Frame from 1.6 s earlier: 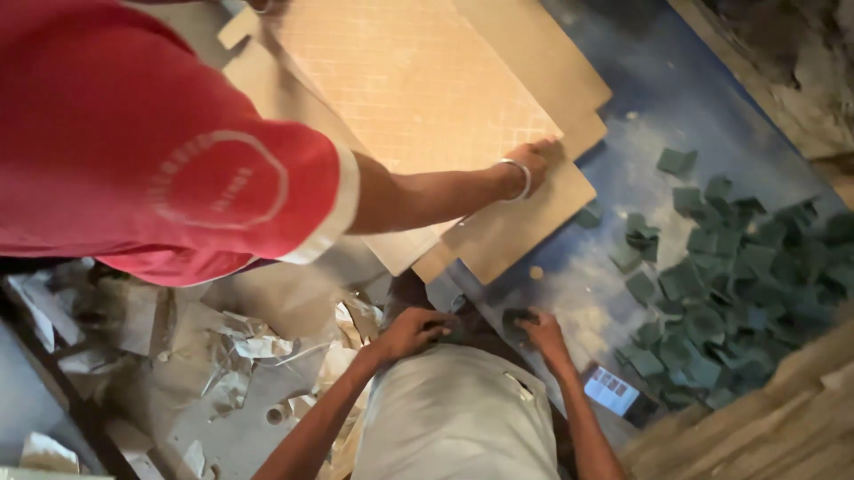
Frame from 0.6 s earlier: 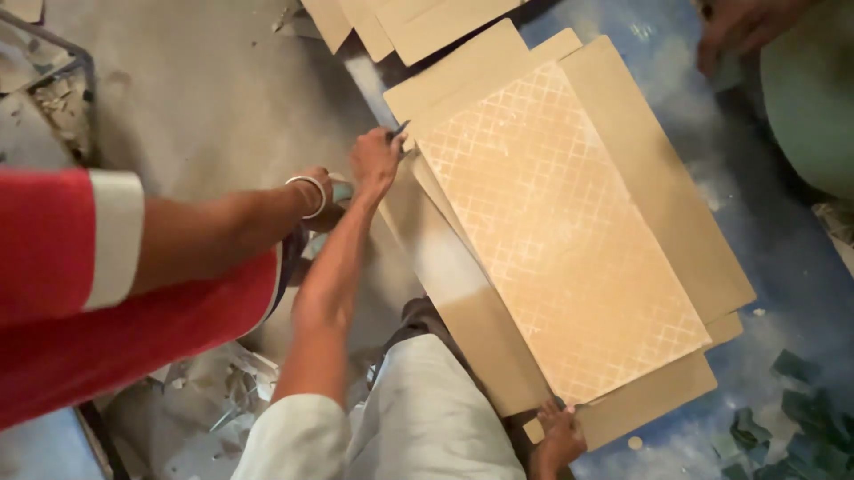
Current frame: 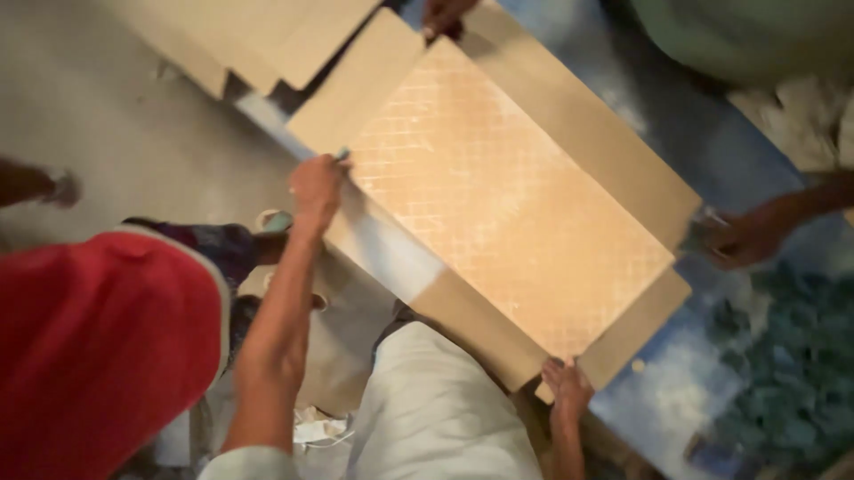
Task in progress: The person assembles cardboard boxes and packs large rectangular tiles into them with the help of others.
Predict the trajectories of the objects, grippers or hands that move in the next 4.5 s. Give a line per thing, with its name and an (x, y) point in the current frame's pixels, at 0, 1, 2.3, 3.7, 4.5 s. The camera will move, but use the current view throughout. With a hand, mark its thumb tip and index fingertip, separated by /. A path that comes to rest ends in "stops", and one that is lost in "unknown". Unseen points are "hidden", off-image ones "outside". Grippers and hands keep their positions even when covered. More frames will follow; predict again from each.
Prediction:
cardboard box blank: (500, 207) (500, 207) (510, 202) (513, 191) (442, 212)
stack of tan rectangular tiles: (507, 200) (486, 204) (510, 203) (510, 192) (446, 210)
green plastic corner protector: (342, 157) (314, 174) (356, 185) hidden hidden
left hand: (348, 163)/(338, 172) (314, 169)/(312, 181) (348, 174)/(351, 141) (375, 152)/(355, 147) (420, 306)/(442, 270)
right hand: (570, 362)/(564, 362) (556, 354)/(545, 350) (575, 339)/(575, 335) (587, 312)/(577, 321) (539, 353)/(505, 335)

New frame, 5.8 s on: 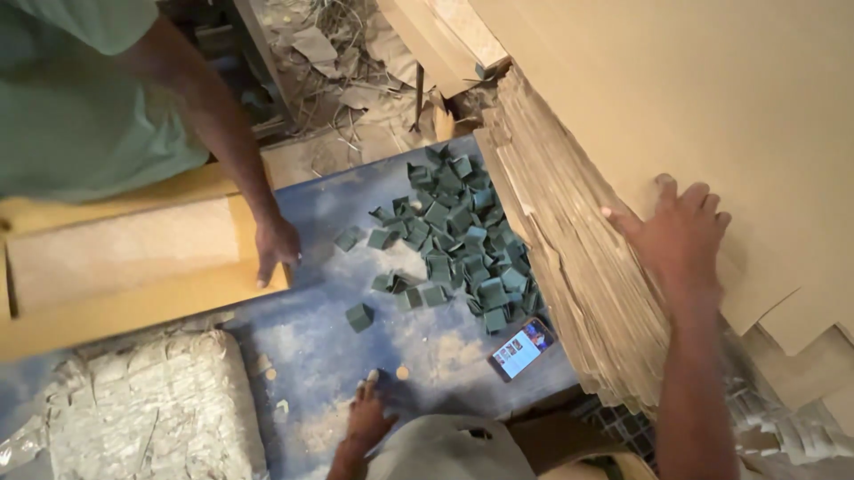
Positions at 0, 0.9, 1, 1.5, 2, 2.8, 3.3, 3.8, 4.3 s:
cardboard box blank: (721, 120) (411, 94) (349, 135) outside (118, 454) (121, 458) (105, 428) (172, 367) (172, 367)
left hand: (398, 415)/(389, 389) (358, 426)/(337, 399) (336, 430)/(305, 400) outside outside (243, 454)/outside (252, 446)/outside (402, 479)/outside outside/(437, 472)
right hand: (613, 205)/(671, 176) (536, 224)/(531, 210) (483, 261)/(478, 248) outside (242, 413)/(212, 383) (271, 423)/(232, 387) (389, 412)/(386, 395) (490, 288)/(489, 283) (434, 205)/(442, 197)

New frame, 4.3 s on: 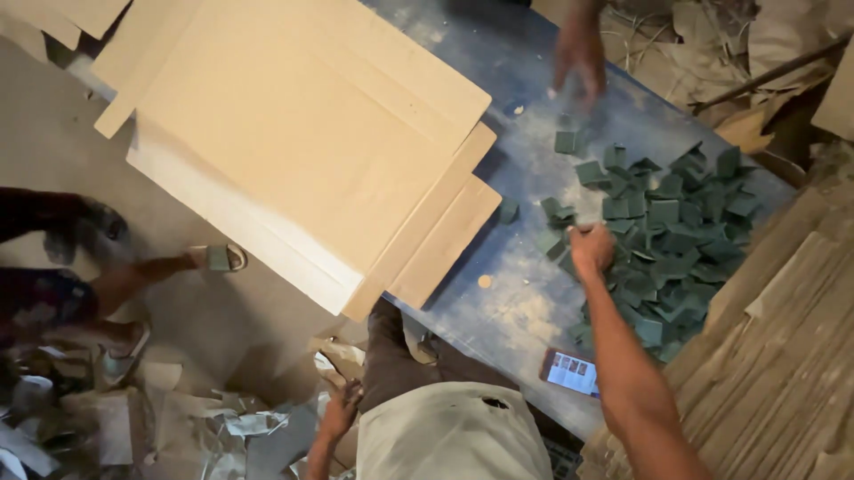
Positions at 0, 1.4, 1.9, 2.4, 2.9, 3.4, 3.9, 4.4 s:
green plastic corner protector: hidden (419, 334) (400, 325) (375, 338) (272, 262) (112, 135) (62, 82) (70, 71)
green plastic corner protector: (576, 232) (465, 316) (479, 314) (438, 316) (390, 254) (368, 229) (359, 234) (357, 232)
left hand: (359, 392)/(357, 377) (419, 341)/(416, 329) (402, 332)/(396, 321) (377, 347)/(378, 334) (272, 264)/(276, 264) (102, 130)/(119, 138) (64, 74)/(68, 88) (68, 74)/(74, 75)
right hand: (567, 228)/(580, 229) (475, 312)/(474, 314) (471, 320)/(476, 314) (436, 310)/(445, 319) (388, 252)/(392, 263) (376, 222)/(373, 226) (353, 234)/(360, 235) (353, 234)/(359, 235)

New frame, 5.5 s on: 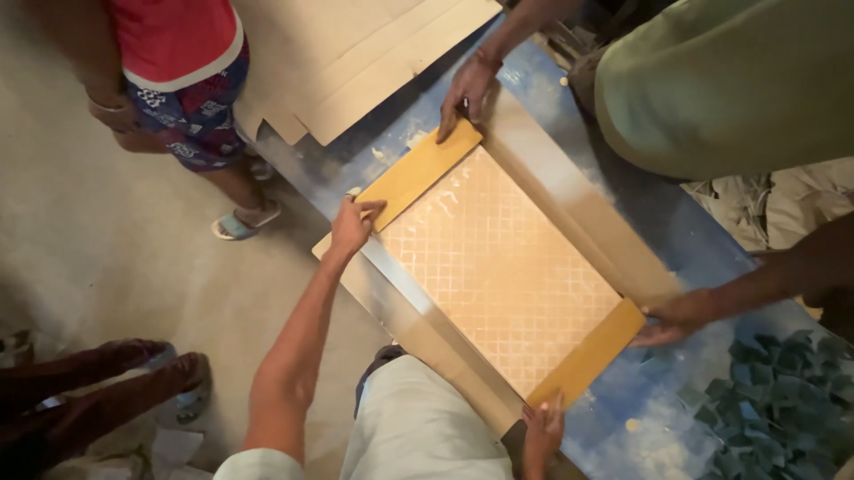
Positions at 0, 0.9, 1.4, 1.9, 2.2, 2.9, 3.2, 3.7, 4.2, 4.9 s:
cardboard box blank: (494, 273) (483, 275) (485, 277) (483, 276) (526, 324) (696, 350) (779, 343) (779, 343) hidden hidden
stack of tan rectangular tiles: (500, 273) (494, 270) (486, 274) (498, 282) (536, 329) (701, 351) (788, 339) hidden hidden hidden
cardboard box blank: hidden hidden hidden hidden hidden outside outside outside (678, 408) (492, 338)
left hand: (378, 216)/(382, 198) (386, 207)/(376, 213) (380, 194)/(364, 188) (404, 344)/(434, 327) (427, 351)/(450, 341) (554, 406)/(561, 370) outside outside outside/(569, 444) (400, 444)/(393, 432)
right hand: (539, 403)/(560, 390) (551, 434)/(537, 423) (553, 444)/(537, 429) (495, 429)/(480, 409) outside outside outside outside outside (536, 409)/(548, 371)

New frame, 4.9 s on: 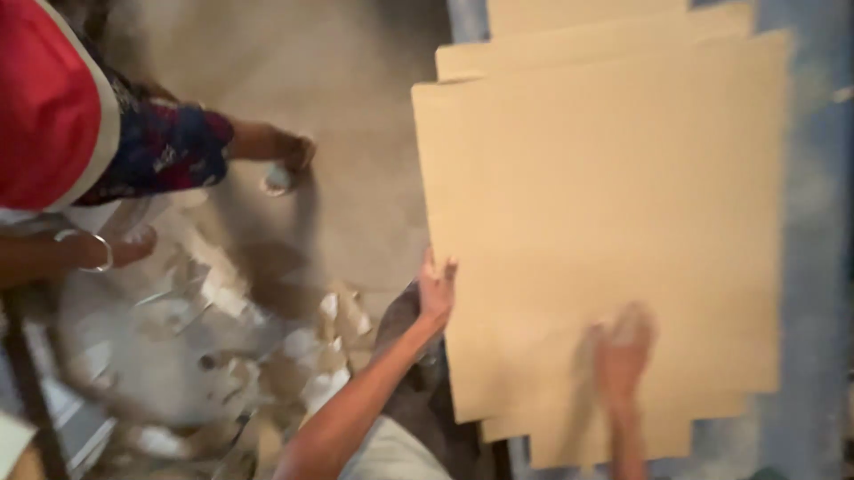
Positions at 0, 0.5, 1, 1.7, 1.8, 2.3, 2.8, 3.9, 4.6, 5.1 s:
cardboard box blank: (600, 227) (622, 197) (598, 207) (581, 204) (595, 204) (630, 237) (599, 290) stops
green plastic corner protector: hidden hidden hidden hidden hidden hidden hidden outside (505, 477) (502, 475)
left hand: (457, 249)/(449, 234) (470, 223)/(437, 195) (512, 236)/(455, 228) (504, 243)/(447, 234) (503, 247)/(445, 236) (490, 241)/(432, 224) (416, 324)/(408, 280) outside/(520, 479) outside/(512, 472) outside/(508, 475)
right hand: (590, 316)/(631, 297) (604, 289)/(647, 265) (608, 278)/(653, 261) (603, 293)/(645, 281) (603, 296)/(646, 286) (610, 301)/(649, 294) (547, 469)/(535, 446) outside outside outside

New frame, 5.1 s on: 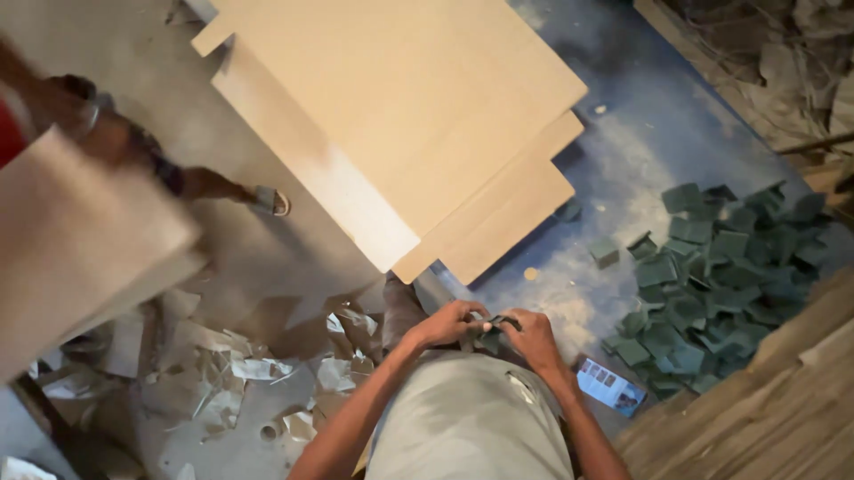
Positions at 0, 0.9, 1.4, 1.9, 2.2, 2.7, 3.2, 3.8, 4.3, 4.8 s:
cardboard box blank: (400, 107) (400, 107) (400, 107) (400, 107) (400, 107) (400, 107) (400, 107) (400, 107) (400, 107) (338, 44)
stack of tan rectangular tiles: (73, 247) (73, 247) (73, 247) (73, 247) (73, 247) (73, 247) (73, 247) (73, 247) (73, 247) (274, 2)
green plastic corner protector: (476, 320) (401, 286) (397, 276) (405, 317) (396, 312) (246, 123) (193, 3) (187, 6) outside (213, 4)
green plastic corner protector: (504, 323) (512, 343) (516, 337) (486, 267) (456, 243) (465, 251) (426, 249) (419, 237) hidden hidden
left hand: (487, 327)/(486, 320) (400, 284)/(396, 276) (398, 277)/(394, 260) (404, 315)/(399, 308) (391, 320)/(393, 310) (236, 118)/(242, 126) outside/(195, 5) outside/(181, 6) outside outside
right hand: (500, 323)/(499, 316) (512, 343)/(516, 335) (517, 343)/(517, 325) (484, 272)/(484, 277) (454, 246)/(457, 256) (471, 249)/(467, 251) (426, 242)/(428, 245) (415, 237)/(429, 238) unknown

